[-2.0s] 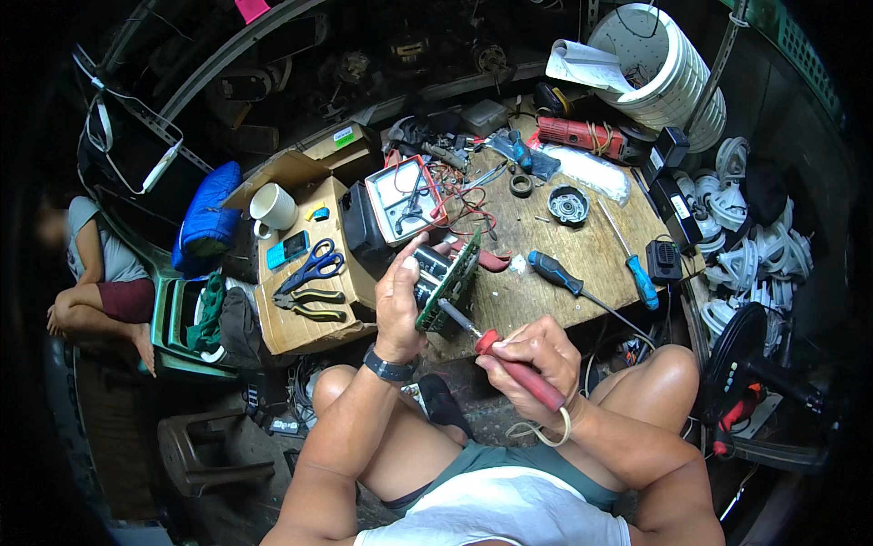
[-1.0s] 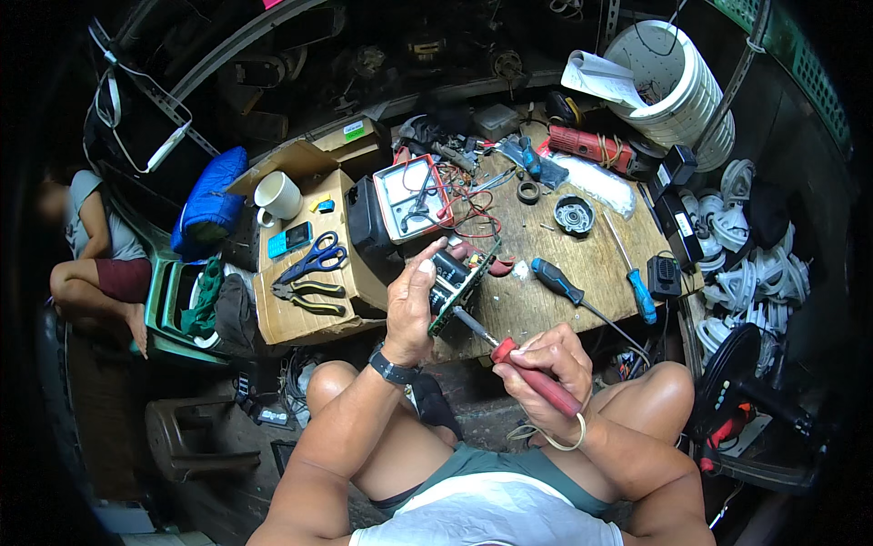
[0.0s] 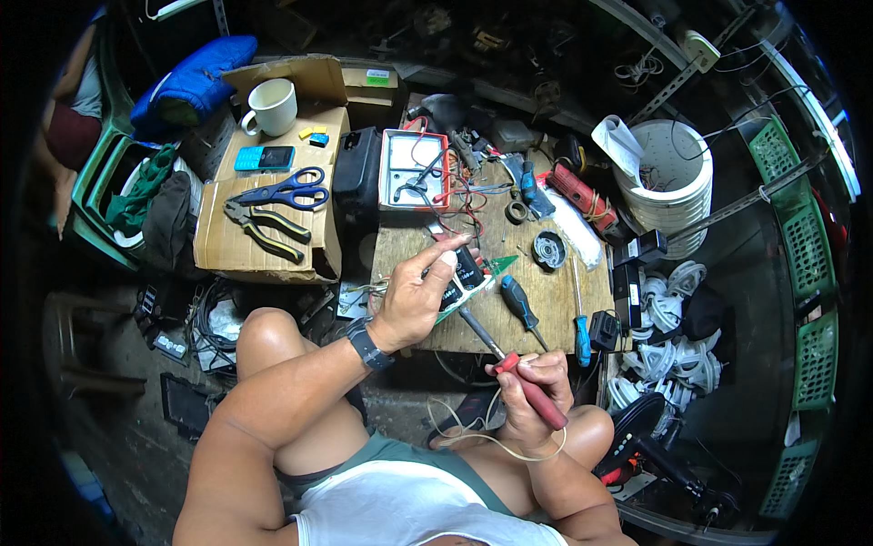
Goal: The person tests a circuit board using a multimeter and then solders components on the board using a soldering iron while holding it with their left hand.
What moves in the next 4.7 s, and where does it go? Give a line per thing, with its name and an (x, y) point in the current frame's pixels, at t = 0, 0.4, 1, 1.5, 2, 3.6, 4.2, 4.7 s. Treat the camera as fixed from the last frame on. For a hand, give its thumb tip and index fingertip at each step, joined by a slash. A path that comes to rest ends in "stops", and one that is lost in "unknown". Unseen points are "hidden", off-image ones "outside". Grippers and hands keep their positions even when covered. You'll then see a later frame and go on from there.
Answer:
green circuit board: (471, 283) (447, 273) (446, 271) (439, 268) (435, 263) (425, 253) (434, 258) (434, 262)
red-handled soldering iron: (518, 374) (500, 364) (512, 353) (506, 332) (500, 324) (484, 294) (495, 293) (503, 299)
left hand: (452, 257)/(469, 242) (435, 237)/(452, 224) (429, 233)/(439, 216) (419, 225)/(432, 211) (412, 219)/(426, 206) (398, 211)/(417, 195) (408, 222)/(423, 205) (413, 228)/(428, 209)
right hand: (495, 377)/(518, 373) (481, 365)/(504, 360) (497, 354)/(510, 347) (500, 332)/(503, 325) (502, 324)/(500, 316) (484, 296)/(481, 286) (497, 293)/(494, 284) (505, 299)/(501, 291)

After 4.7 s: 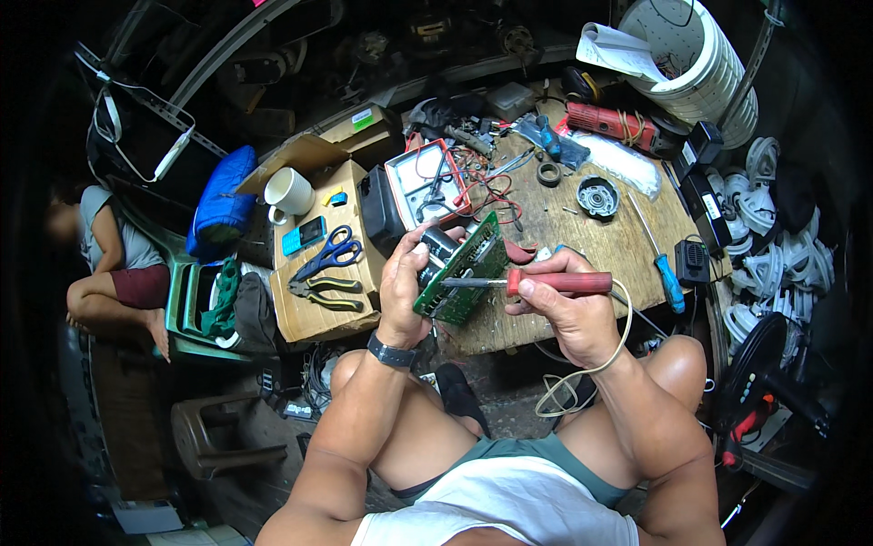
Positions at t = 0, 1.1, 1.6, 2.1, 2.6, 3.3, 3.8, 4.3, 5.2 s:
red-handled soldering iron: (529, 283) (532, 290) (533, 294) (534, 294) (533, 292) (533, 296) (534, 295) (536, 298) (534, 319)
right hand: (528, 283)/(527, 274) (527, 291)/(534, 282) (525, 297)/(532, 288) (525, 297)/(532, 288) (525, 294)/(532, 286) (523, 300)/(532, 288) (525, 298)/(533, 289) (528, 303)/(532, 292) (516, 330)/(527, 311)

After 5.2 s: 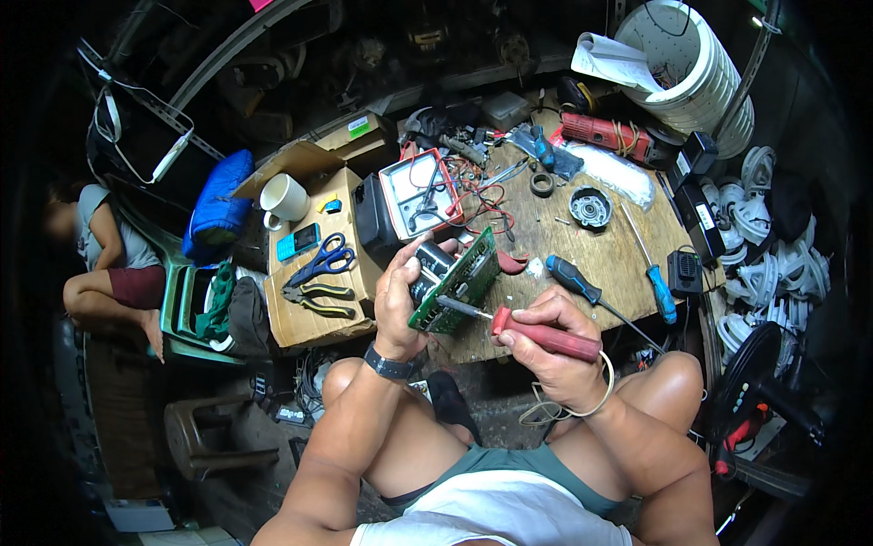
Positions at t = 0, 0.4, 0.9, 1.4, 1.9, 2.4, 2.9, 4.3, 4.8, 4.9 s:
green circuit board: (454, 281) (454, 282) (454, 282) (453, 282) (454, 280) (449, 278) (447, 274) (449, 329) (455, 333) (457, 333)
red-handled soldering iron: (521, 329) (522, 329) (523, 328) (522, 332) (521, 327) (518, 326) (514, 322) (538, 320) (531, 314) (534, 311)
right hand: (503, 339)/(515, 321) (509, 337)/(519, 321) (507, 336)/(520, 322) (508, 339)/(521, 324) (507, 339)/(517, 323) (505, 336)/(513, 318) (499, 334)/(509, 315) (525, 328)/(535, 312) (519, 321)/(527, 310) (523, 317)/(531, 305)

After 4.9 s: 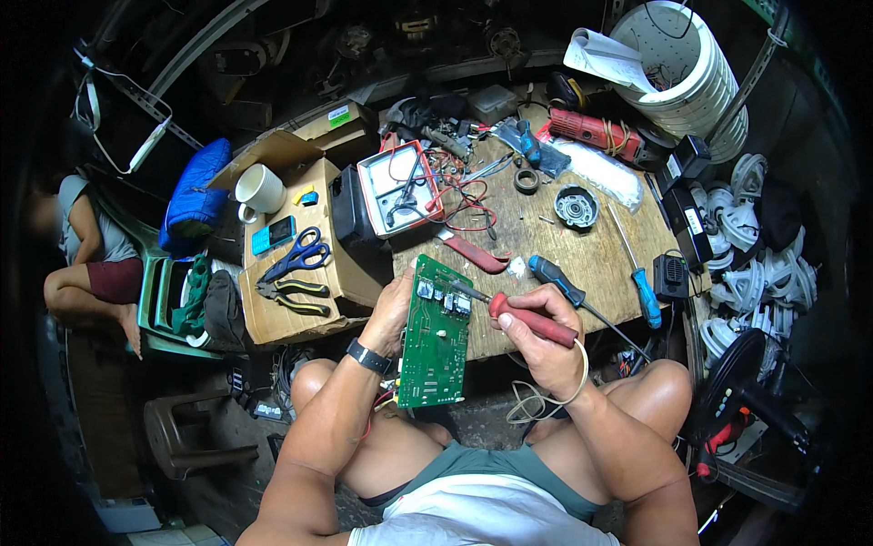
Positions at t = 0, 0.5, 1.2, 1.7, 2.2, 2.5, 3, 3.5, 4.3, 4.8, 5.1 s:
green circuit board: (435, 333) (444, 341) (429, 334) (412, 323) stops
left hand: (416, 259)/(446, 273) (426, 265)/(448, 274) (409, 252)/(447, 269) (411, 238)/(449, 264) (426, 236)/(450, 262) (426, 239)/(449, 261) (431, 236)/(440, 266) (438, 240)/(446, 259) stops

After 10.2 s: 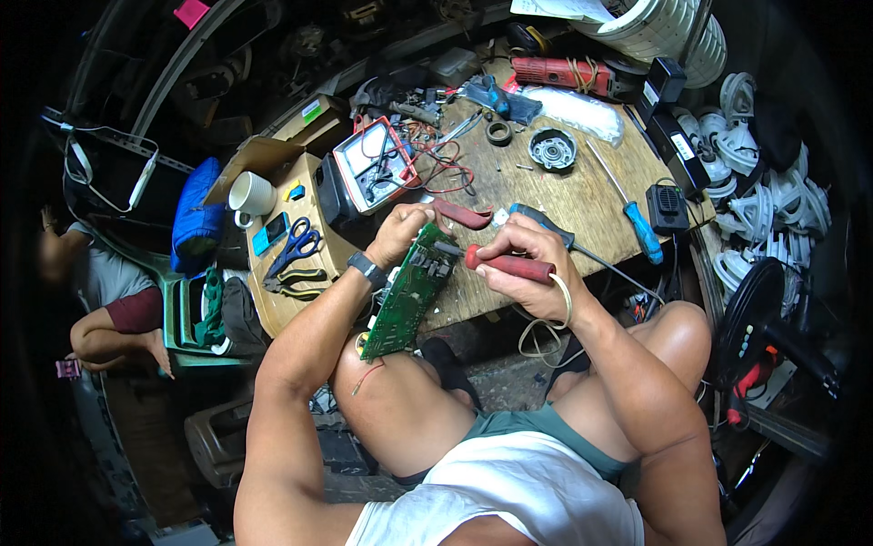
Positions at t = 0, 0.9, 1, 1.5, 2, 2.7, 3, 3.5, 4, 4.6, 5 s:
red-handled soldering iron: (492, 261) (489, 260) (490, 261) (491, 264) (487, 277) (480, 294) (491, 286) (489, 288) (496, 275) (510, 260) (507, 260)
right hand: (487, 276)/(490, 259) (485, 274)/(488, 256) (486, 275)/(487, 257) (485, 279)/(488, 262) (484, 290)/(483, 273) (479, 306)/(477, 288) (488, 301)/(486, 282) (490, 299)/(485, 282) (493, 287)/(492, 270) (500, 267)/(507, 256) (497, 268)/(504, 257)

